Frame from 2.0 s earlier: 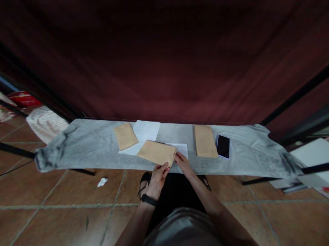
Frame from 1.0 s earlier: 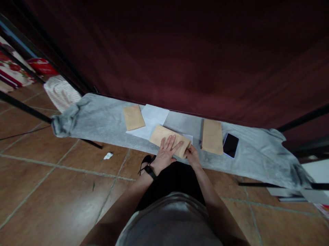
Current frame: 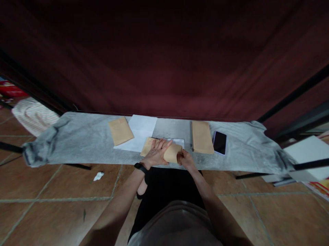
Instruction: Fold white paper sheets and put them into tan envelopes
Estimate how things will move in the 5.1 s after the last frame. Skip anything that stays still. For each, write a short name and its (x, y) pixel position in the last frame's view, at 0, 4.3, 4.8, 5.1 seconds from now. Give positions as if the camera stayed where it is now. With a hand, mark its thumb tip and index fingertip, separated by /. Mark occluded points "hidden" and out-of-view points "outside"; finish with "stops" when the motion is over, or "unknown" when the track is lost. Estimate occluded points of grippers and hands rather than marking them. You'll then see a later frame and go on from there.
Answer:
tan paper envelope: (162, 150) (172, 177) (171, 174) (161, 166)
left hand: (168, 164)/(171, 142) (166, 186)/(172, 164) (164, 181)/(172, 163) (155, 173)/(160, 156)

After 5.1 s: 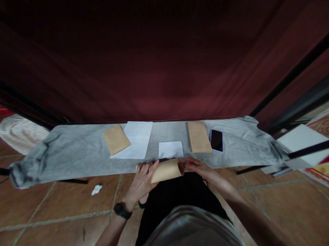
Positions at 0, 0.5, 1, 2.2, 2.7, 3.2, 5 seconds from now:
tan paper envelope: (160, 171) (147, 167) (146, 167) (157, 162) (161, 160) (163, 160) (165, 141)
left hand: (155, 179)/(158, 161) (145, 175)/(140, 159) (144, 176)/(138, 160) (158, 172)/(154, 153) (164, 173)/(162, 151) (166, 171)/(166, 150) (166, 152)/(162, 146)
right hand: (186, 165)/(182, 160) (176, 152)/(181, 146) unknown

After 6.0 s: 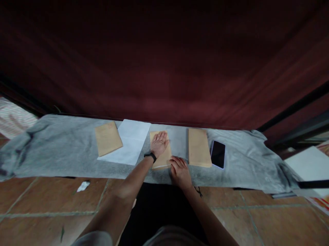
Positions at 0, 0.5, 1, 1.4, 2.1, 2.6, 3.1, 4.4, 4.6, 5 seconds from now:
left hand: (168, 141)/(167, 133) (169, 158)/(170, 149) (169, 177)/(170, 165) (168, 181)/(170, 168) (157, 173)/(166, 167) (156, 169)/(164, 164) (159, 168)/(163, 165) (155, 171)/(163, 166) (154, 171)/(162, 165) (154, 168)/(163, 161)
right hand: (172, 167)/(168, 162) (174, 167)/(169, 163) (174, 167)/(169, 163) (174, 168)/(169, 163) (175, 167)/(170, 163) (172, 167)/(169, 162) (173, 167)/(169, 162) (164, 166)/(160, 161) (161, 162)/(157, 157) (161, 142)/(158, 136)

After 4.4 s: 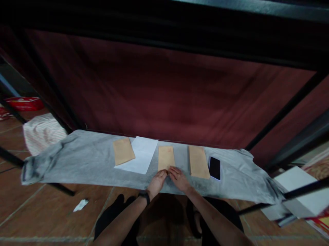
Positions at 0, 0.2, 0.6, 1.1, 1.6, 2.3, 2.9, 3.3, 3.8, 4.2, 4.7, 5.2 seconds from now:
right hand: (171, 174)/(167, 170) (168, 171)/(164, 167) (167, 155)/(165, 150) (168, 159)/(167, 153) (169, 166)/(166, 161) (159, 159)/(157, 155) (168, 165)/(165, 161) (173, 173)/(171, 173) (171, 176)/(168, 172) (170, 182)/(169, 173) stops

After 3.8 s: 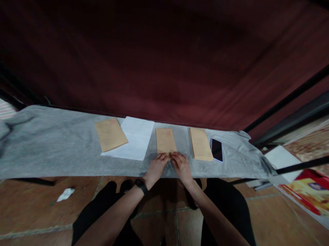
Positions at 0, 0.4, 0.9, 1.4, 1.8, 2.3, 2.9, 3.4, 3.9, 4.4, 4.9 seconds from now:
tan paper envelope: (166, 143) (167, 144) (166, 144) (167, 144) (167, 144) (169, 137) (171, 146) stops
left hand: (163, 162)/(170, 158) (167, 167)/(168, 160) (168, 171)/(170, 160) (164, 168)/(165, 160) (160, 164)/(163, 155) (168, 154)/(161, 141) (164, 160)/(166, 150) (173, 159)/(175, 153) (177, 141)/(177, 135) (177, 148)/(178, 142) (173, 163)/(172, 154)
right hand: (173, 161)/(170, 157) (173, 167)/(171, 158) (175, 167)/(173, 158) (173, 167)/(171, 158) (172, 165)/(171, 158) (175, 154)/(173, 156) (174, 161)/(169, 163) (171, 170)/(171, 160) (170, 169)/(172, 157) (170, 169)/(172, 159) (173, 168)/(172, 159)

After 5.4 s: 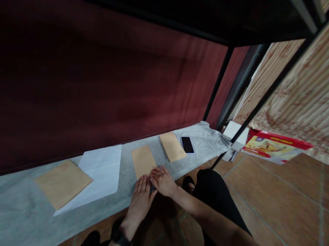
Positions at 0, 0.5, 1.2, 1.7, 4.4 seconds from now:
tan paper envelope: (144, 163) (143, 163) (143, 164) (142, 163) (148, 154)
left hand: (154, 191)/(150, 179) (160, 192)/(154, 179) (161, 192)/(155, 177) (150, 185)/(150, 175) (145, 176)/(142, 165)
right hand: (151, 180)/(148, 176) (139, 169)/(136, 163) (142, 163)/(143, 155) (155, 188)/(150, 178) (155, 174)/(159, 175)

